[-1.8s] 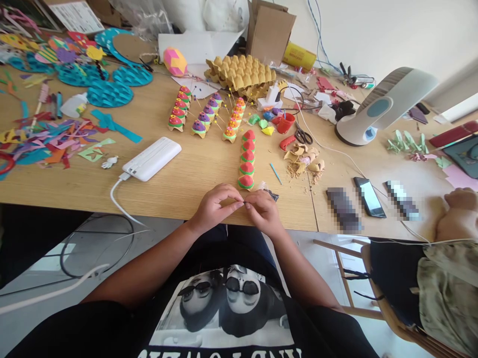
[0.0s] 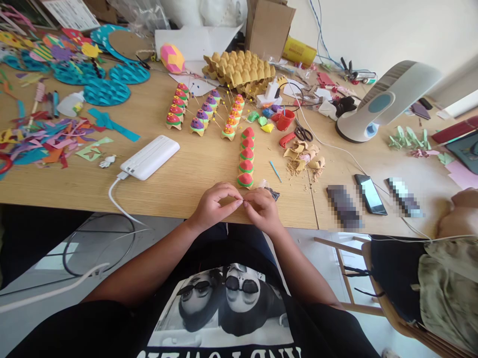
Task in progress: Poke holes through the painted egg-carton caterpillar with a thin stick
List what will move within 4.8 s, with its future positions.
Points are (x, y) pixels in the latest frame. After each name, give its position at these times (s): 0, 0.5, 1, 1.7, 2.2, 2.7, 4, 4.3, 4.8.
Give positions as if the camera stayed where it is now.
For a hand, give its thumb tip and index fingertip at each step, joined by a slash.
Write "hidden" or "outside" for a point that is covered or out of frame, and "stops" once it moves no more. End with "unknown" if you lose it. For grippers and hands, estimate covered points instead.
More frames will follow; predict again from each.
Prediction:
thin wooden stick: (243, 200) (242, 198) (244, 195) (250, 180) (247, 180) (247, 180) (249, 179) (248, 178) (252, 179)
left hand: (241, 200)/(241, 202) (237, 195)/(237, 197) (237, 192)/(237, 194) (243, 182)/(242, 181) (242, 180)/(243, 180) (242, 180)/(243, 182) (242, 176)/(243, 177) (240, 177)/(244, 177) (237, 179)/(245, 179)
right hand: (244, 202)/(241, 204) (246, 200)/(243, 203) (250, 196)/(247, 198) (256, 180)/(254, 181) (252, 182)/(249, 181) (252, 181)/(250, 181) (252, 180)/(250, 180) (253, 180)/(251, 180) (255, 180)/(254, 179)

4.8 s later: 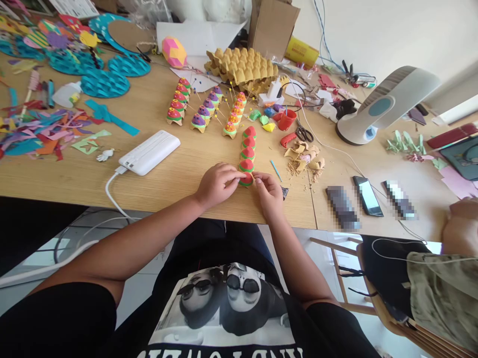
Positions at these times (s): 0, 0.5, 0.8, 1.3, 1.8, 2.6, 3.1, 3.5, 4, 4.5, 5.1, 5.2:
thin wooden stick: (253, 178) (251, 184) stops
left hand: (238, 177)/(246, 177) (242, 183)/(248, 180) (247, 189)/(247, 184) (245, 183)/(244, 185) (247, 187)/(247, 182) (247, 188)/(250, 179) (246, 187)/(247, 185) (246, 188)/(250, 182) (246, 189)/(248, 185) (246, 189)/(247, 188) (247, 190)/(249, 183) (247, 190)/(249, 183)
right hand: (256, 178)/(255, 178) (249, 184)/(251, 183) (247, 186)/(247, 188) (245, 187)/(245, 181) (248, 185)/(246, 186) (248, 185)/(246, 186) stops

